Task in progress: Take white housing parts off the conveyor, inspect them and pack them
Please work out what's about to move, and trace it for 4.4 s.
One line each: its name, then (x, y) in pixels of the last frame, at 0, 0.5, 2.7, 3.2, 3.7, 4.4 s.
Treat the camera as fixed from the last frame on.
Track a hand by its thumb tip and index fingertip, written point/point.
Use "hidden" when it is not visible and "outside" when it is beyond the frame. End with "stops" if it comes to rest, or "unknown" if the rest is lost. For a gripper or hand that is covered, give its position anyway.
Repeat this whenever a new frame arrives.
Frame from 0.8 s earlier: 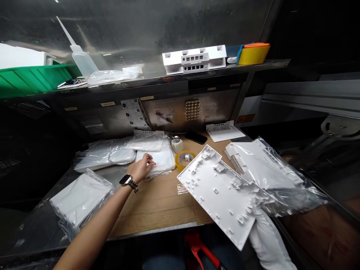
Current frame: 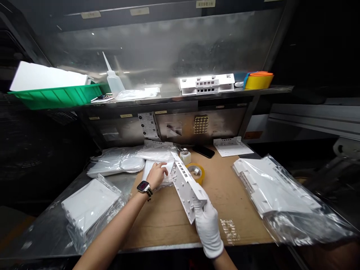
white plastic housing: hidden hidden hidden hidden (241, 181) (172, 229)
left hand: (167, 170)/(168, 170) (167, 166)/(177, 157) unknown
right hand: (195, 196)/(194, 189) (199, 205)/(197, 197) outside unknown

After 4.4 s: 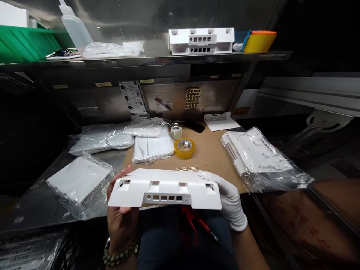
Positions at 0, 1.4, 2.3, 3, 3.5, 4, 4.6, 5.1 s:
white plastic housing: (165, 190) (175, 186) (183, 186) (141, 189) (126, 189) (128, 175) (138, 168) (142, 171)
small white wipe: (186, 146) (186, 146) (186, 146) (182, 145) (178, 135) (172, 126) (114, 203) (143, 195)
left hand: (124, 205)/(123, 173) (116, 196)/(140, 178) (154, 190)/(158, 190) (112, 189)/(128, 173) (96, 193)/(101, 185) (102, 179)/(112, 165) (118, 171)/(128, 156) (114, 179)/(123, 162)
right hand: (205, 190)/(203, 177) (222, 189)/(212, 182) (214, 188)/(214, 181) (187, 147)/(186, 147) (180, 136)/(182, 136) (175, 125)/(175, 126) (131, 204)/(126, 205) (156, 195)/(150, 197)

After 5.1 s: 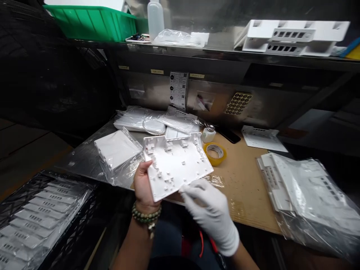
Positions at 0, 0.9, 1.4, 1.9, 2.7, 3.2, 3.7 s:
white plastic housing: (177, 164) (168, 181) (178, 192) (188, 196) (181, 188) (176, 181) (169, 178)
small white wipe: (182, 190) (221, 177) (218, 157) (191, 162) (218, 149) (215, 154) (215, 154)
left hand: (152, 161)/(161, 147) (134, 176)/(140, 163) (146, 186)/(154, 168) (183, 187)/(196, 169) (159, 176)/(166, 177) (146, 170)/(165, 161) (139, 172)/(156, 158)
right hand: (187, 194)/(182, 193) (224, 178)/(221, 177) (222, 159)/(219, 156) (198, 168)/(196, 164) (222, 147)/(229, 151) (222, 154)/(224, 152) (209, 245)/(209, 234)

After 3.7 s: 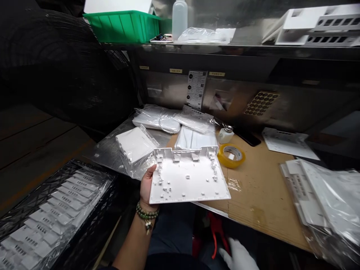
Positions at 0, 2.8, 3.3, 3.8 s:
white plastic housing: (188, 176) hidden hidden (254, 190)
left hand: (159, 167)/(175, 155) (203, 152)/(203, 151) (200, 147)/(198, 144) (204, 145)/(204, 140)

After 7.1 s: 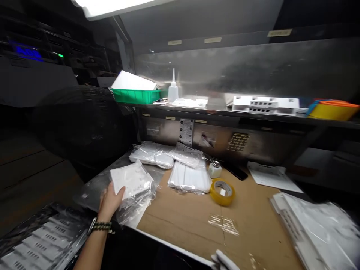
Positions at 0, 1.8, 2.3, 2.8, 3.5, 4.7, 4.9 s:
white plastic housing: hidden outside (227, 222) (225, 234) (219, 234) (219, 235) (225, 239)

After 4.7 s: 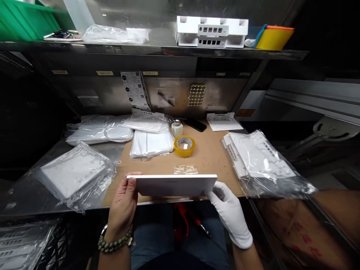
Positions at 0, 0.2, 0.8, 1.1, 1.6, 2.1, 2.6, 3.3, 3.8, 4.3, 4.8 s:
white plastic housing: (173, 184) (177, 185) (176, 183) (138, 175) (123, 170) (129, 163) (133, 167) (145, 170) (149, 169) (147, 169) (156, 172)
small white wipe: (186, 146) (186, 146) (186, 146) (184, 145) (181, 125) (178, 120) (151, 165) (153, 172) (155, 169) (153, 171) (190, 139)
left hand: (133, 176)/(139, 173) (138, 183)/(143, 181) (148, 193)/(148, 181) (126, 190)/(124, 183) (114, 184)/(109, 180) (121, 183)/(118, 175) (133, 185)/(133, 176) (143, 188)/(144, 179) (143, 189)/(140, 178) (142, 189)/(143, 181) (142, 189)/(143, 183)
right hand: (206, 190)/(205, 185) (207, 190)/(208, 181) (202, 183)/(203, 178) (185, 147)/(181, 148) (179, 126)/(179, 127) (173, 119)/(173, 121) (142, 169)/(137, 169) (150, 176)/(143, 175) (149, 178)/(142, 176) (154, 172)/(147, 170) (203, 135)/(198, 140)

